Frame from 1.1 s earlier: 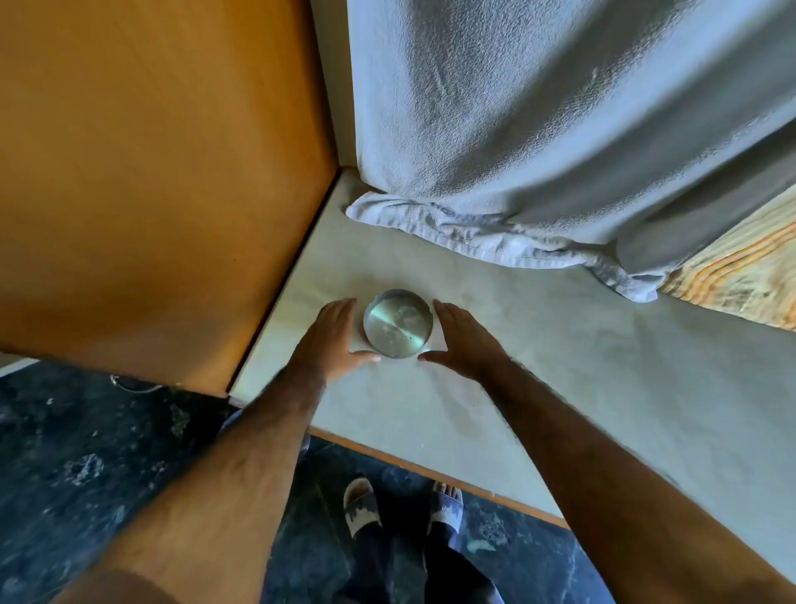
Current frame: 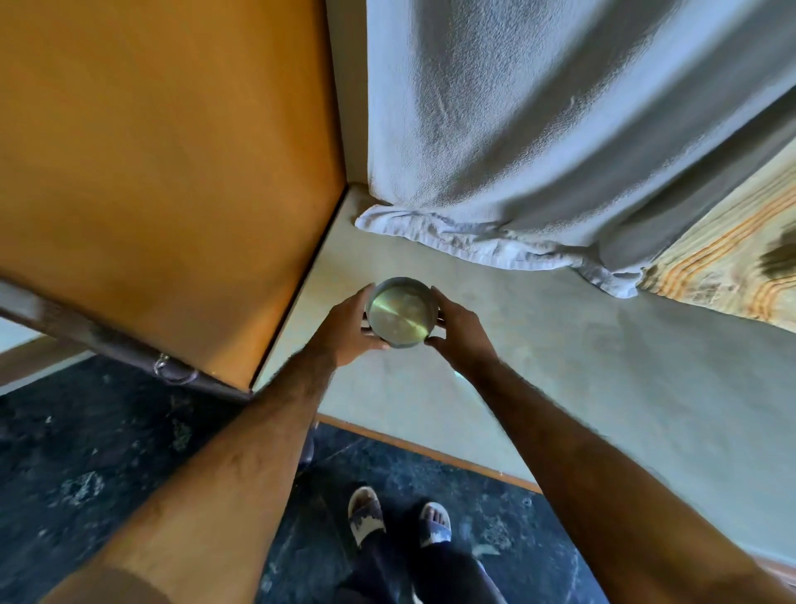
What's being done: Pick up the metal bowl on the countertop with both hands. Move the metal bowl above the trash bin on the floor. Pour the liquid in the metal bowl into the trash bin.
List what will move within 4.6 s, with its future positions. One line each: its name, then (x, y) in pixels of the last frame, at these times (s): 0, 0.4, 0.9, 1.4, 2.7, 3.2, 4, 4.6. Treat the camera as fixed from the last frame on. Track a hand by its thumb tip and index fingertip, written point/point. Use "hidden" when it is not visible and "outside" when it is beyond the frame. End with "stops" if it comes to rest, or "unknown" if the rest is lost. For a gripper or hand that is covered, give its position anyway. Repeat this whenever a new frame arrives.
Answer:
round metal bowl: (402, 313) (387, 347) (307, 418) (200, 468) (241, 439) (239, 442) (242, 460) (244, 460)
left hand: (389, 351)/(378, 289) (374, 393)/(358, 323) (291, 465)/(263, 400) (176, 513)/(156, 455) (224, 444)/(226, 450) (222, 448)/(221, 453) (227, 467)/(231, 479) (227, 472)/(222, 466)
right hand: (426, 345)/(432, 289) (413, 375)/(417, 320) (342, 442)/(335, 384) (233, 485)/(231, 434) (254, 435)/(260, 440) (251, 437)/(259, 440) (251, 450)/(264, 448) (256, 441)/(261, 452)

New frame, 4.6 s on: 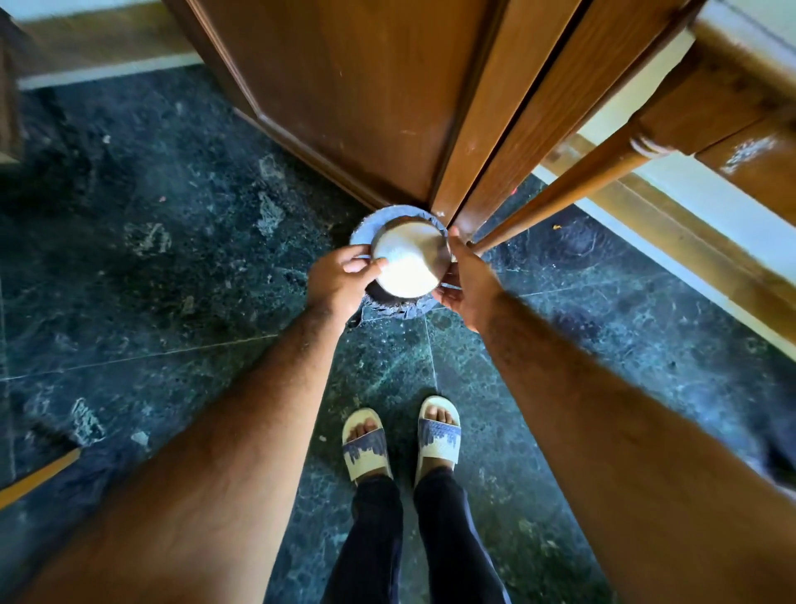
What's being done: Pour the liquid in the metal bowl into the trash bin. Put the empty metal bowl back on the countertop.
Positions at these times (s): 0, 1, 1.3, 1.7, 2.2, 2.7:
round metal bowl: (410, 258) (440, 211) (578, 135) hidden hidden outside
left hand: (386, 265)/(373, 255) (364, 231)/(353, 204) (454, 149)/(418, 112) unknown
right hand: (444, 231)/(435, 257) (505, 201)/(514, 196) (739, 111)/(719, 110) unknown

